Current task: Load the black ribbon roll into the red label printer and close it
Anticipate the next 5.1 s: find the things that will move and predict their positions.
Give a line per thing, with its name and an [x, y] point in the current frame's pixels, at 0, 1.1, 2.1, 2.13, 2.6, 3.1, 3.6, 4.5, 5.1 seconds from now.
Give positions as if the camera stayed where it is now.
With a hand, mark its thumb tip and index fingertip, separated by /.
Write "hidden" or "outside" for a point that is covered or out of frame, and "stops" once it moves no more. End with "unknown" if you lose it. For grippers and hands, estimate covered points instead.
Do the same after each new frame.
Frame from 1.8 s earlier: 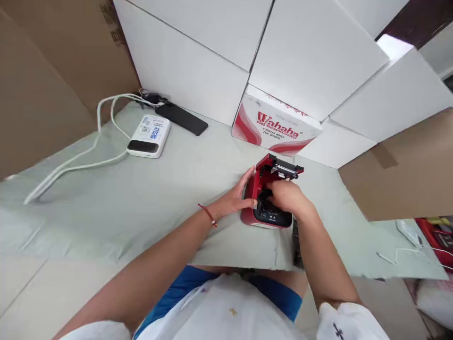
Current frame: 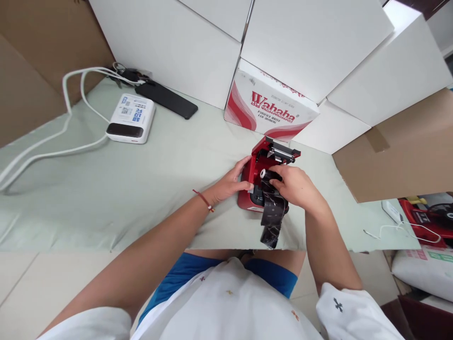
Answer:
black ribbon roll: [270, 237] [270, 237] [270, 237] [270, 237] [270, 237] [270, 237] [270, 237] [265, 181] [264, 185]
black ribbon roll: [272, 187] [271, 199] [269, 201] [268, 200] [268, 188] [310, 197] [297, 223] [292, 215] [292, 215]
right hand: [272, 180]/[265, 173] [282, 165]/[278, 153] [279, 212]/[269, 207] [279, 212]/[269, 207] [267, 182]/[263, 178] [312, 194]/[311, 190] [286, 211]/[281, 206] [273, 180]/[268, 174] [298, 149]/[297, 139]

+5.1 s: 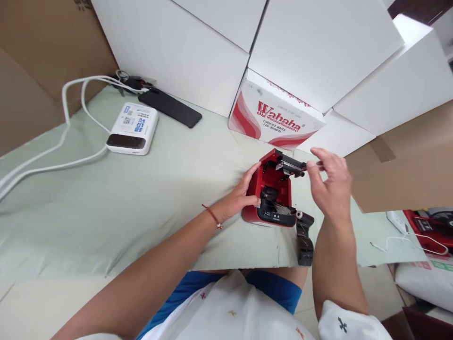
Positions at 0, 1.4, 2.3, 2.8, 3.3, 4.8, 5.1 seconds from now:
black ribbon roll: [272, 199] [279, 202] [316, 218] [290, 249] stops
black ribbon roll: [304, 233] [304, 233] [304, 233] [305, 229] [331, 240] [280, 213] [280, 213]
left hand: [260, 203]/[262, 162] [263, 204]/[260, 164] [258, 202]/[263, 165] [258, 201]/[262, 165] [259, 201]/[262, 164] [258, 190]/[258, 160] [257, 184]/[270, 186]
right hand: [310, 164]/[307, 153] [285, 234]/[278, 232] [317, 216]/[312, 210] [311, 218]/[305, 210] [330, 238]/[317, 227] [294, 182]/[288, 171] [288, 202]/[278, 198]

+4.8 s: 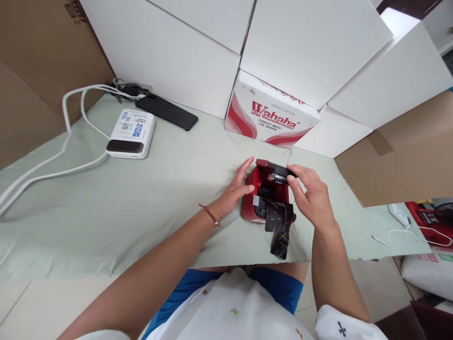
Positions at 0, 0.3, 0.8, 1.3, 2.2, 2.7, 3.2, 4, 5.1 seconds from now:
black ribbon roll: [280, 244] [280, 244] [280, 244] [280, 244] [280, 244] [302, 238] [268, 196] [269, 205] [269, 205]
black ribbon roll: [275, 209] [275, 209] [275, 212] [272, 200] [303, 227] [304, 242] stops
left hand: [253, 188]/[253, 159] [251, 182]/[265, 184] [257, 201]/[254, 164] [258, 201]/[256, 163] [255, 200]/[257, 163] [254, 199]/[257, 164] [254, 200]/[257, 161] [255, 200]/[257, 160] [256, 201]/[260, 174]
right hand: [287, 178]/[282, 167] [283, 198]/[273, 195] [283, 214]/[275, 206] [276, 190]/[269, 189] [306, 212]/[301, 207] [304, 234]/[292, 228] [274, 190]/[267, 185] [289, 169]/[281, 162] [283, 205]/[272, 198]

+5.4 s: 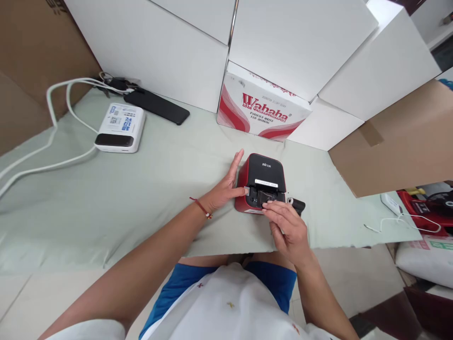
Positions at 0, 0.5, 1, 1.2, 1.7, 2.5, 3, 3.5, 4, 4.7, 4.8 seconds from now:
black ribbon roll: [267, 198] [263, 186] [305, 192] [287, 216] [272, 231] stops
black ribbon roll: [297, 205] [297, 205] [297, 205] [297, 205] [296, 214] [265, 188] [266, 194] [266, 196] [268, 199] [268, 202] [267, 204]
left hand: [251, 191]/[242, 150] [250, 190]/[249, 152] [248, 190]/[250, 154] [248, 189]/[249, 154] [247, 189]/[250, 155] [248, 189]/[250, 153] [251, 198]/[260, 167] [267, 216]/[275, 219] [256, 200]/[265, 186] [251, 189]/[244, 152] [251, 190]/[241, 150]
right hand: [272, 221]/[260, 213] [267, 182]/[261, 178] [306, 198]/[300, 189] [294, 210]/[288, 206] [297, 202]/[290, 197] [265, 180]/[259, 175] [260, 183]/[252, 181] [278, 161]/[275, 149] [280, 190]/[263, 183] [284, 205]/[269, 202] [281, 211]/[267, 208]

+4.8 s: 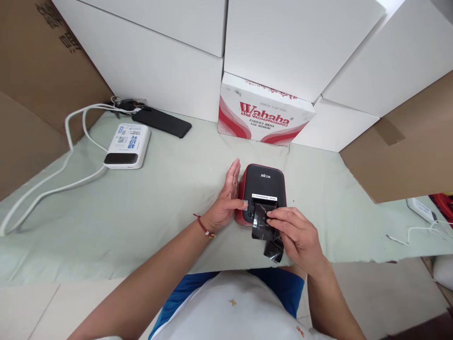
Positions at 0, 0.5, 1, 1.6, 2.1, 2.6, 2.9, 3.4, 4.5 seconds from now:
black ribbon roll: [273, 250] [273, 250] [273, 250] [273, 250] [289, 208] [264, 201] [260, 200] [266, 215] [260, 216]
black ribbon roll: [263, 221] [263, 204] [280, 197] [298, 229] [300, 226] [303, 224] stops
left hand: [249, 202]/[239, 160] [247, 202]/[243, 162] [246, 201]/[244, 163] [247, 201]/[246, 163] [248, 202]/[248, 165] [249, 213]/[256, 194] [262, 225]/[267, 221] [260, 229]/[267, 229] [248, 198]/[236, 164]
right hand: [282, 226]/[264, 224] [274, 192]/[263, 190] [284, 194]/[278, 185] [289, 214]/[282, 206] [293, 204]/[283, 193] [266, 194]/[260, 189] [269, 170]/[261, 169] [278, 198]/[262, 195] [282, 234]/[262, 222]

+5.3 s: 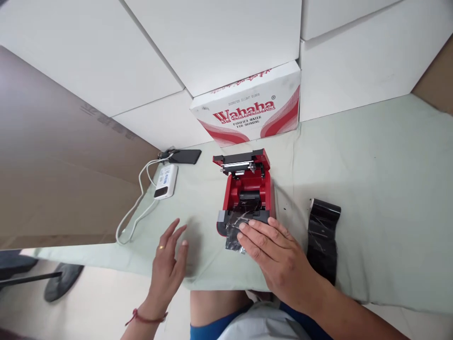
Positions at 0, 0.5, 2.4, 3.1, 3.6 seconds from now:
black ribbon roll: [248, 207] [246, 210] [304, 211] [286, 215] [286, 215]
left hand: [188, 240]/[189, 226] [187, 254]/[192, 240] [186, 253]/[193, 240] [185, 252]/[189, 243] [222, 248]/[220, 236]
right hand: [259, 250]/[236, 237] [261, 243]/[238, 239] [306, 195]/[300, 188] [323, 202]/[319, 190] unknown

